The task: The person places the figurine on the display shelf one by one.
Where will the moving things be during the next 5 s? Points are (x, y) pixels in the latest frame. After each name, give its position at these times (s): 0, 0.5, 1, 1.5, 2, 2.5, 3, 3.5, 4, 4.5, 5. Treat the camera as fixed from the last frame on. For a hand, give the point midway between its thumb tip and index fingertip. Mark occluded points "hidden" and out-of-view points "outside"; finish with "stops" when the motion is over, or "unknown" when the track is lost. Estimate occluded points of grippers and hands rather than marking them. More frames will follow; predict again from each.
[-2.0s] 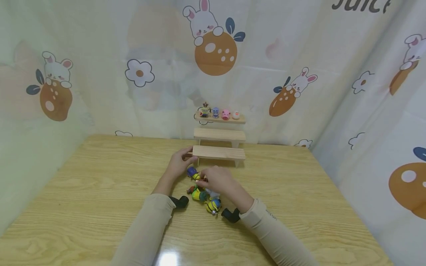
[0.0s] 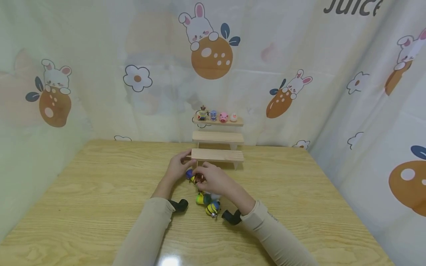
brown raccoon figurine in green shirt: (199, 181) (200, 180) (202, 181) (202, 166) (203, 132) (204, 126) stops
right hand: (203, 178) (202, 177) (206, 177) (207, 163) (209, 130) (208, 122) (209, 121) (209, 120) (212, 122) (204, 166) (201, 177)

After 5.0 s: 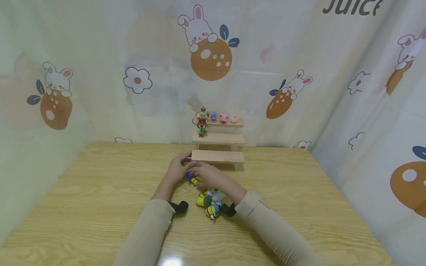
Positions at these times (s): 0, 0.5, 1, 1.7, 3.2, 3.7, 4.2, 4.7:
minion figurine with purple cape: (192, 178) (193, 179) (195, 179) (198, 176) (201, 172) (209, 148) (213, 128) (211, 128)
right hand: (201, 178) (200, 179) (202, 179) (203, 169) (207, 167) (215, 143) (221, 123) (218, 123)

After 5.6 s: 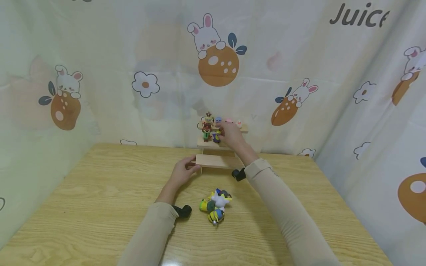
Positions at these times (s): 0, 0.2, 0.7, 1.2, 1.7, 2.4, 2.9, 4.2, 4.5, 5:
minion figurine in green outfit: (208, 205) (208, 205) (208, 205) (208, 205) (208, 205) (204, 204) (207, 190) (232, 179) (231, 179) (227, 183)
right hand: (224, 132) (224, 132) (223, 132) (217, 146) (211, 194) (207, 205) (210, 190) (241, 177) (240, 178) (236, 181)

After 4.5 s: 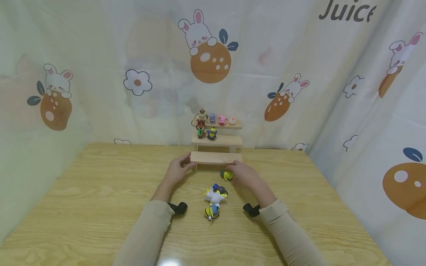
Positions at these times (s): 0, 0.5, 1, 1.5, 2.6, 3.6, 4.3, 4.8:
minion figurine in green outfit: (226, 175) (222, 179) (221, 178) (223, 179) (228, 188) stops
right hand: (235, 174) (230, 177) (225, 177) (228, 172) (244, 141) (246, 120) (241, 118) (238, 118)

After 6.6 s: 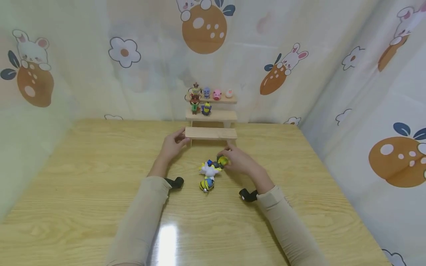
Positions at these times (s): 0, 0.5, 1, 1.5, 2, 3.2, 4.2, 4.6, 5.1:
minion figurine in green outfit: (222, 161) (223, 160) (221, 160) (223, 158) (222, 137) (219, 113) stops
right hand: (228, 160) (228, 160) (227, 160) (228, 160) (230, 135) (224, 109) (223, 110) (222, 111) (226, 114)

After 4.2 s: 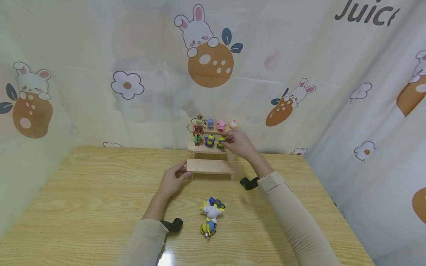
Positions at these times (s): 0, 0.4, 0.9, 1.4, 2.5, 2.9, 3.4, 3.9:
dark gray and blue figurine: (217, 202) (217, 202) (217, 202) (217, 202) (212, 200) (218, 196) (227, 202) (227, 200)
right hand: (227, 139) (226, 140) (230, 145) (226, 196) (219, 198) (225, 195) (230, 193) (232, 199)

